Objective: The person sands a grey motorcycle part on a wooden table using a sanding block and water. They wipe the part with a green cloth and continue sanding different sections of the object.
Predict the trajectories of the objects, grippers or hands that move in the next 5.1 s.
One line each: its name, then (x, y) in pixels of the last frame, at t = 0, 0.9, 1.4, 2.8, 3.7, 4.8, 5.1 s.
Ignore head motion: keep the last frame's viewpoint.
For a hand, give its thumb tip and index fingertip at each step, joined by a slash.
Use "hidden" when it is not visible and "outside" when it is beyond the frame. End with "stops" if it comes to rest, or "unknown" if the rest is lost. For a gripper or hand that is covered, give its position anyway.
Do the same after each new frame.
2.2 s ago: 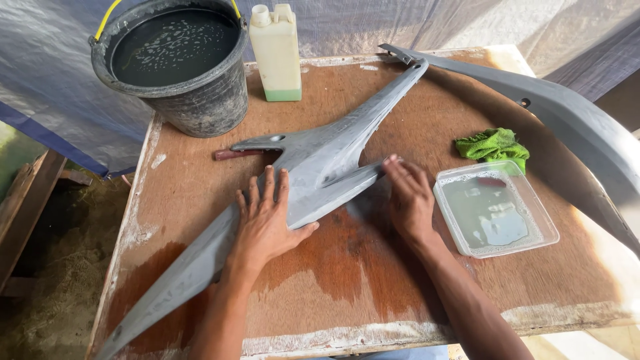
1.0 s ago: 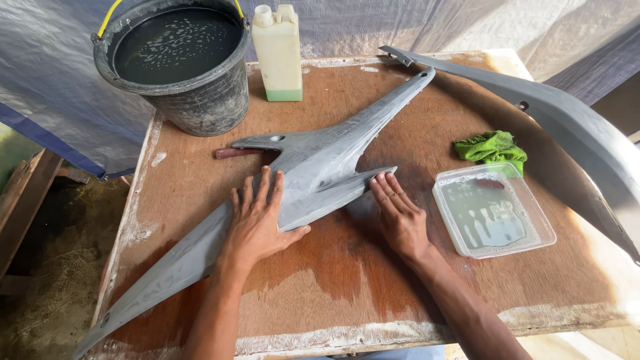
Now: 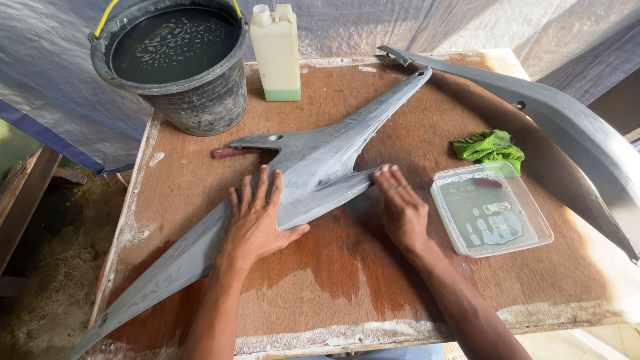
small dark sandpaper piece: (375, 177) (352, 185) (350, 195) (346, 195) (353, 195) (341, 201) (357, 186)
left hand: (304, 229)/(277, 174) (314, 224)/(285, 172) (318, 228)/(290, 175) stops
right hand: (390, 188)/(376, 173) (361, 202)/(348, 187) (352, 212)/(336, 199) (350, 211)/(336, 200) (351, 211)/(340, 199) (357, 213)/(339, 202) (365, 203)/(355, 189)

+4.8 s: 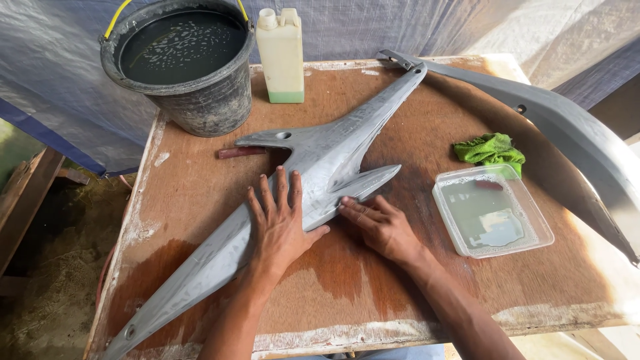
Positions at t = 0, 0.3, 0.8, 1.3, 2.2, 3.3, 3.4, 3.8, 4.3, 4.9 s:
small dark sandpaper piece: (345, 202) (361, 187) (349, 193) hidden hidden hidden hidden hidden hidden hidden
right hand: (361, 214)/(344, 203) (369, 204)/(359, 191) (347, 210)/(338, 197) (405, 188)/(388, 175) (463, 199)/(451, 196) (377, 201)/(361, 185) (374, 202)/(360, 184) (381, 191)/(371, 178) (384, 186)/(374, 176) (370, 195)/(362, 182)

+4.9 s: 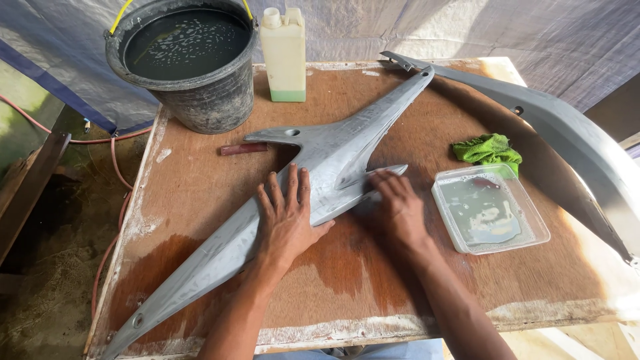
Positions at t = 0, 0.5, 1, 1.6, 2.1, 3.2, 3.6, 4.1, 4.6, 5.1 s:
right hand: (374, 192)/(366, 179) (376, 195)/(364, 182) (373, 194)/(363, 184) (352, 207)/(346, 198) (368, 199)/(354, 190) (358, 209)/(344, 201) (364, 200)/(355, 192) (376, 193)/(366, 183) (378, 190)/(370, 183) (371, 200)/(360, 188)

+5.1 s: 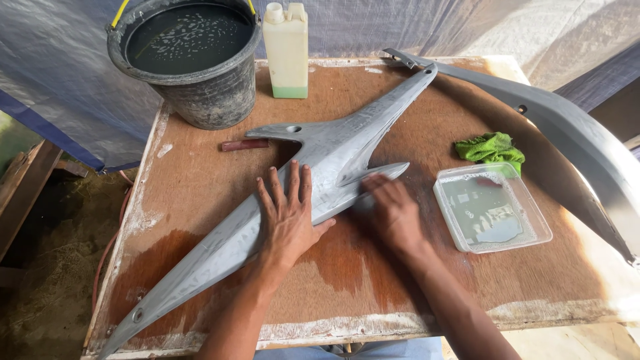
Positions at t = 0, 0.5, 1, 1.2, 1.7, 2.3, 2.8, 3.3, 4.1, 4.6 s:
left hand: (329, 224)/(305, 170) (331, 223)/(304, 170) (332, 223)/(305, 170) (331, 223)/(305, 170) (330, 222)/(305, 169) (321, 219)/(304, 169) (331, 218)/(306, 173) (330, 211)/(311, 176) (335, 204)/(314, 178) (336, 200)/(317, 177)
right hand: (372, 197)/(361, 186) (370, 198)/(357, 185) (377, 191)/(365, 183) (363, 205)/(350, 197) (368, 203)/(357, 193) (394, 186)/(383, 173) (395, 185)/(383, 171) (394, 189)/(380, 172) (395, 184)/(378, 167) (401, 176)/(386, 160)

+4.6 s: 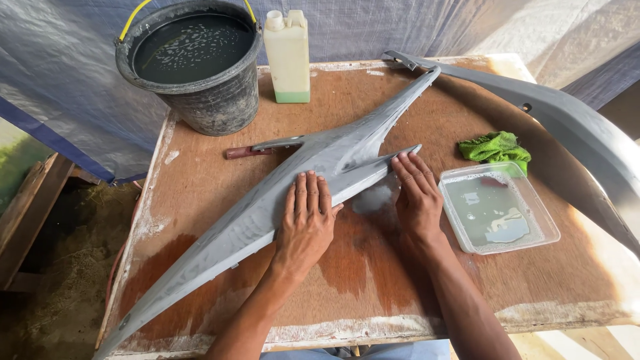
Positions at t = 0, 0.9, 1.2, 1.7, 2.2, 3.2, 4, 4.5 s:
small dark sandpaper piece: (390, 164) (400, 166) (370, 185) hidden hidden hidden hidden hidden
right hand: (402, 177)/(387, 162) (412, 176)/(396, 161) (390, 194)/(373, 178) (386, 198)/(366, 183) (390, 196)/(370, 181) (402, 191)/(383, 174) (391, 197)/(373, 180) (393, 196)/(373, 180)

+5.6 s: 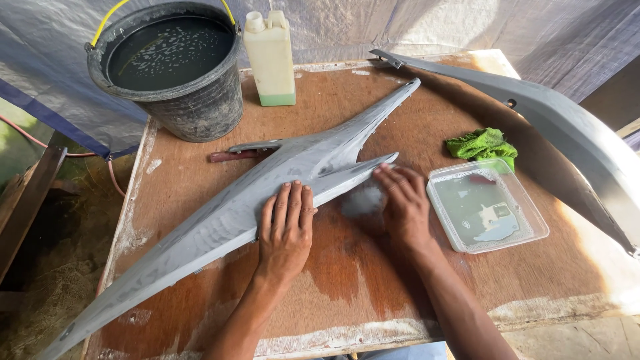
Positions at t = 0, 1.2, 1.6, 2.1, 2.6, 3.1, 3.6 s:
small dark sandpaper piece: hidden (359, 182) (367, 175) (378, 168) (388, 161) (368, 177) hidden
right hand: (393, 186)/(373, 171) (377, 192)/(357, 178) (389, 183)/(371, 171) (391, 180)/(375, 168) (401, 170)/(387, 158) (388, 184)/(372, 172) (396, 177)/(382, 164)

